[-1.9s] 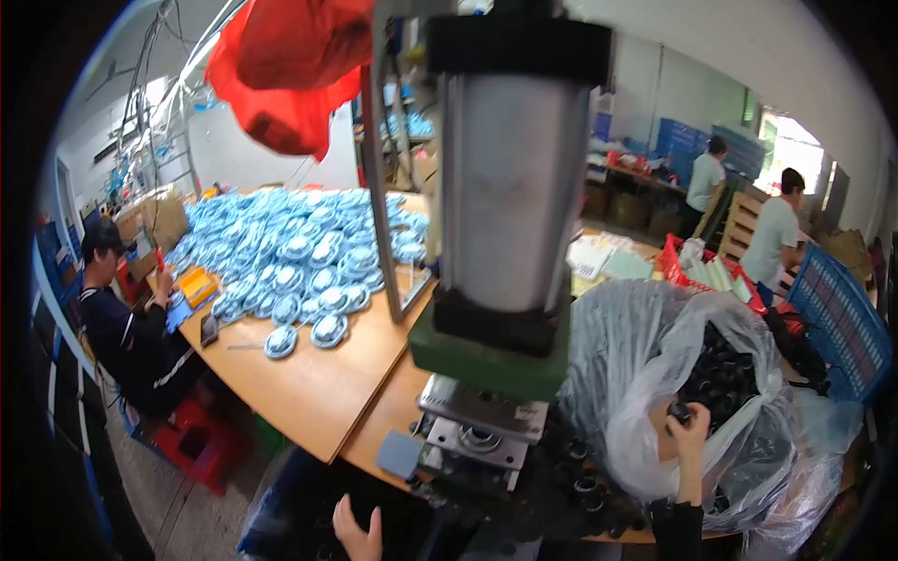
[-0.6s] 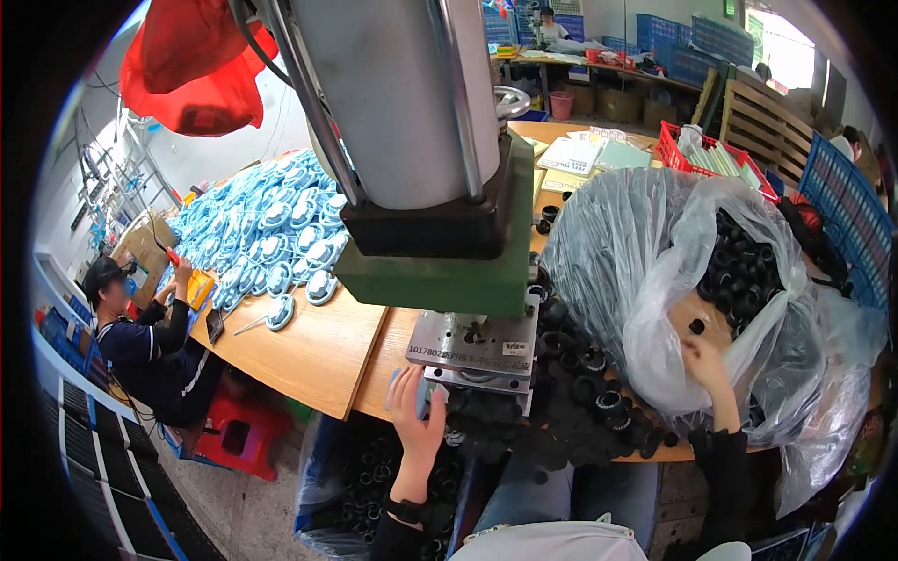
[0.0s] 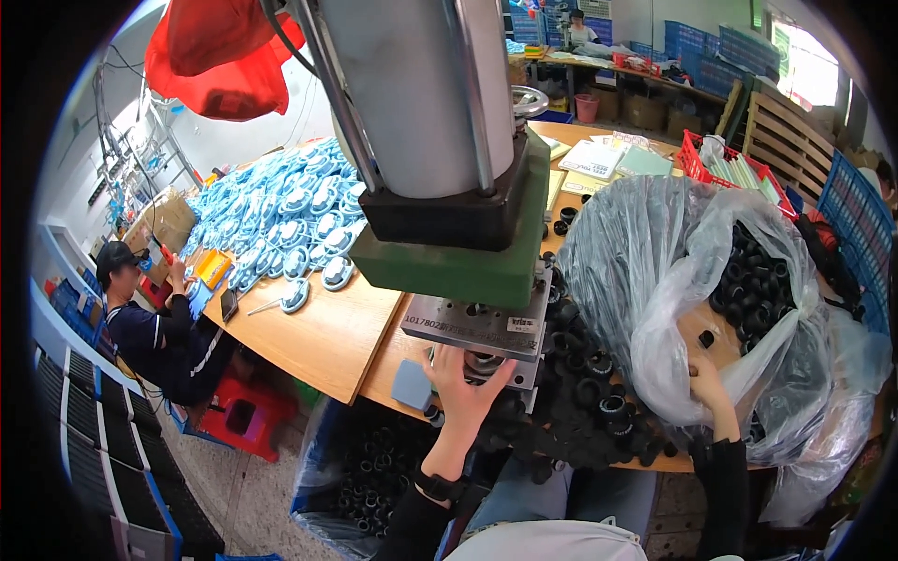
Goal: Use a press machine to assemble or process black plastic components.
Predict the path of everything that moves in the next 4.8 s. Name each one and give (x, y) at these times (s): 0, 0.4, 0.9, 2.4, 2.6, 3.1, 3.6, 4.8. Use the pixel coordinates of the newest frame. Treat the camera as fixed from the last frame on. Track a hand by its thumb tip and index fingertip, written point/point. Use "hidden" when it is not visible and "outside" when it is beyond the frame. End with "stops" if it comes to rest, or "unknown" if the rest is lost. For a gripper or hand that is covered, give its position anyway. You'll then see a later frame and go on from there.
black plastic cap: hidden hidden (617, 375) hidden hidden hidden (472, 352) hidden
black plastic cap: hidden hidden hidden (675, 345) (675, 345) (650, 338) (750, 373) (485, 359)
left hand: (511, 361)/(482, 338) (503, 351)/(482, 334) (499, 366)/(465, 344) (428, 381)/(411, 353) (451, 370)/(415, 339) (454, 325)/(432, 311) (484, 347)/(460, 337) (432, 392)/(430, 373)
right hand: (680, 384)/(678, 368) (692, 370)/(697, 352) (607, 399)/(618, 358) (685, 366)/(692, 354) (650, 389)/(646, 370) (639, 350)/(641, 321) (728, 380)/(745, 359) (537, 439)/(563, 387)

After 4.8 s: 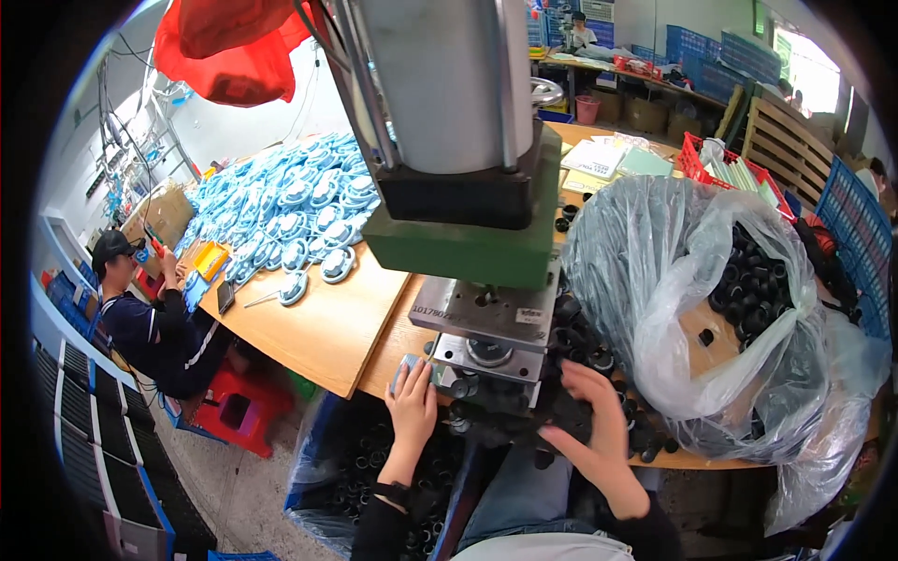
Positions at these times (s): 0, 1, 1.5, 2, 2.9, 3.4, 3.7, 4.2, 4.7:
black plastic cap: hidden hidden hidden hidden (521, 351) (499, 349) (494, 350) hidden hidden
black plastic cap: hidden hidden hidden hidden hidden hidden hidden (679, 349) (700, 362)
left hand: (431, 387)/(429, 368) (465, 340)/(423, 318) (478, 357)/(444, 338) (398, 465)/(370, 453) (433, 442)/(418, 428) (433, 392)/(421, 370) (436, 386)/(430, 367) (445, 366)/(423, 337) (457, 328)/(434, 306)
right hand: (542, 431)/(568, 378) (640, 316)/(649, 301) (644, 339)/(645, 324) (642, 359)/(639, 337) (513, 367)/(531, 339) (488, 352)/(502, 328) (542, 432)/(595, 373) (676, 362)/(684, 338) (713, 361)/(706, 347)

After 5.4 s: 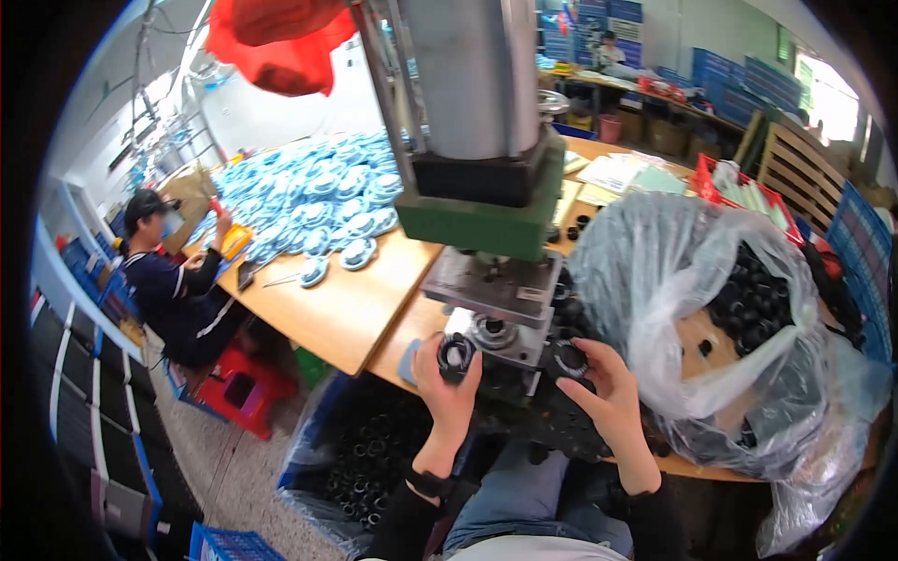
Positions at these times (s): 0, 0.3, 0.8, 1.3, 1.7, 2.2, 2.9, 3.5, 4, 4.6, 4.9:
black plastic cap: (455, 355) (379, 460) hidden hidden hidden hidden hidden hidden hidden hidden hidden
black plastic cap: (568, 359) (491, 341) (481, 342) (462, 339) (448, 337) (468, 341) hidden hidden hidden hidden hidden
black plastic cap: hidden hidden hidden hidden hidden (677, 357) (499, 341) (491, 334) (491, 334) (479, 317) (491, 329)
left hand: (478, 356)/(443, 338) (400, 462)/(361, 446) (425, 382)/(422, 363) (424, 367)/(415, 343) (472, 321)/(453, 301) (487, 333)/(466, 318) (380, 436)/(366, 427) (430, 376)/(431, 358) (418, 355)/(420, 326) (505, 315)/(486, 299) (506, 337)/(493, 316)
right hand: (561, 381)/(577, 337) (490, 354)/(505, 325) (478, 359)/(500, 333) (701, 360)/(710, 349) (628, 349)/(630, 334) (668, 359)/(690, 346) (493, 361)/(511, 330) (524, 387)/(572, 334) (701, 387)/(698, 377) (715, 374)/(710, 369) (724, 355)/(717, 352)

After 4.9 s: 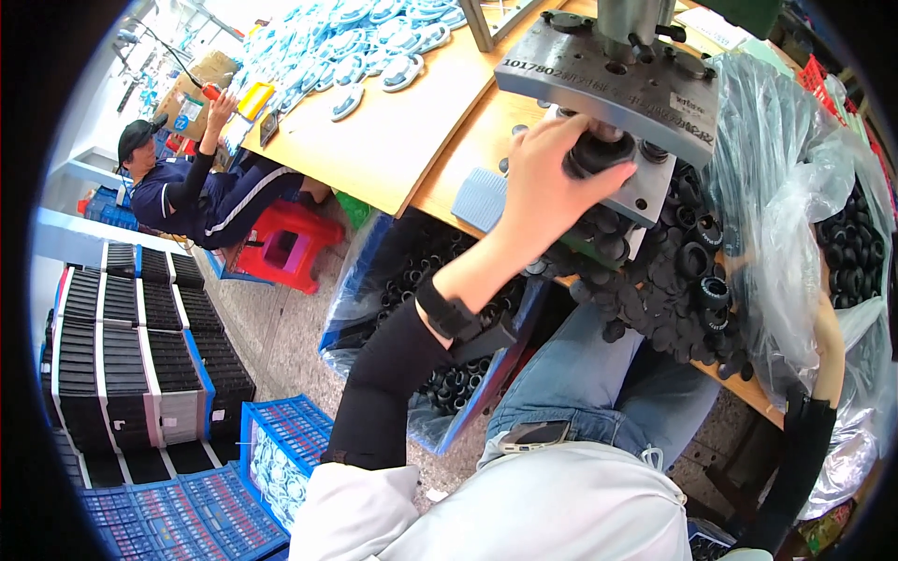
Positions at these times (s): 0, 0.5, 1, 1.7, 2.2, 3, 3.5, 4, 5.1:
black plastic cap: (599, 151) (411, 291) hidden hidden hidden hidden hidden hidden hidden
black plastic cap: hidden (831, 300) (638, 186) (611, 182) (608, 159) (560, 168) hidden hidden hidden
black plastic cap: hidden hidden hidden hidden hidden hidden (810, 271) (611, 182) hidden
left hand: (622, 167)/(605, 134) (431, 296)/(391, 272) (454, 294)/(443, 279) (504, 209)/(504, 182) (632, 166)/(577, 117) (598, 159)/(577, 146) (430, 293)/(381, 278) (503, 211)/(485, 183) (463, 194)/(454, 179)
right hand: (821, 284)/(814, 276) (852, 312)/(848, 284) (620, 190)/(653, 161) (725, 279)/(776, 242) (753, 201)/(749, 181) (702, 235)/(688, 211) (793, 271)/(820, 254) (603, 203)/(630, 158) (833, 299)/(841, 297)

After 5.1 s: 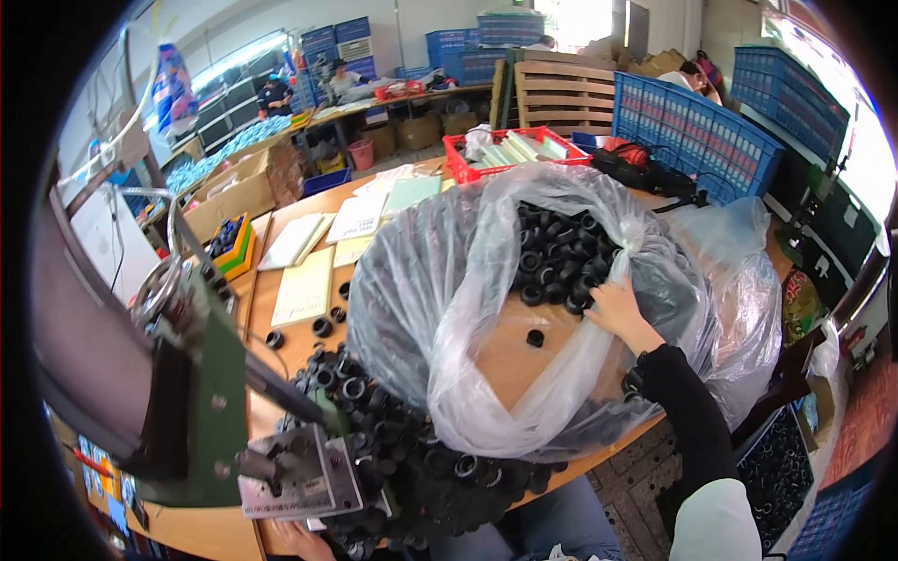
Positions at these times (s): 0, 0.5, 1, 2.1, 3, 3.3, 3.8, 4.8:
clear plastic bag of black caps: (530, 311) (530, 311) (542, 308) (539, 276) (545, 305) (537, 313) (528, 308) (514, 313)
left hand: (291, 517)/(278, 509) (299, 535)/(277, 521) (635, 276)/(589, 256) (611, 156)/(624, 159) (645, 182)/(660, 191) (634, 227)/(637, 236) (637, 209)/(648, 216) (472, 541)/(469, 521)
right hand: (589, 310)/(594, 297) (738, 319)/(737, 315) (707, 307)/(696, 308) (611, 266)/(603, 265) (688, 277)/(675, 284) (706, 311)/(692, 320) (647, 315)/(624, 315) (489, 254)/(488, 224)

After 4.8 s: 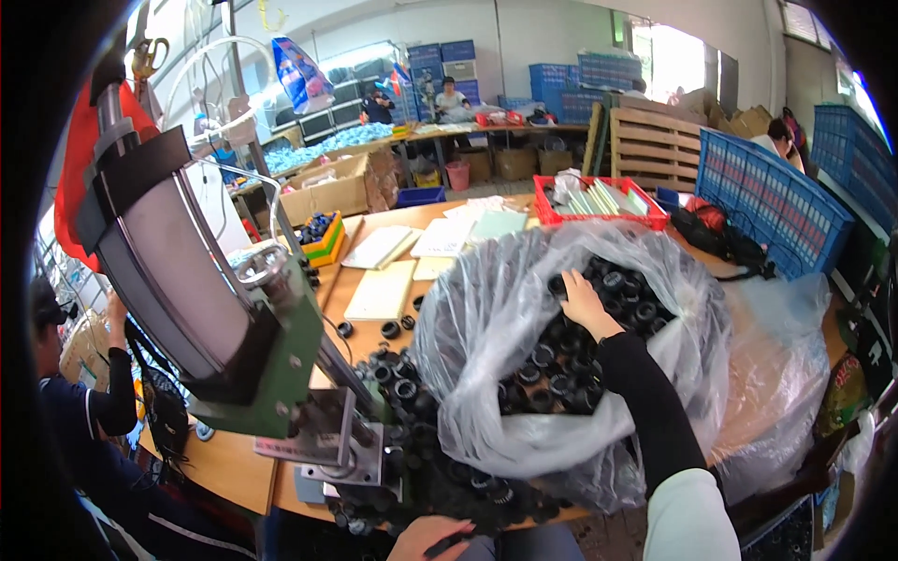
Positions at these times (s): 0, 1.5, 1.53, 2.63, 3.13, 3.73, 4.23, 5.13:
clear plastic bag of black caps: (572, 358) (558, 336) (559, 331) (575, 348) (564, 368) (580, 343) (619, 292) (591, 312)
left hand: (464, 543)/(468, 524) (481, 190)/(485, 181) (485, 187)/(489, 178) (597, 310)/(620, 289) (589, 335)/(584, 327) (645, 306)/(646, 289) (667, 260)/(657, 234) (593, 330)/(584, 314)
right hand: (561, 298)/(566, 270) (600, 282)/(610, 268) (601, 290)/(609, 276) (597, 366)/(587, 337) (663, 316)/(668, 295) (695, 223)/(694, 228) (667, 237)/(650, 258) (573, 159)/(535, 173)

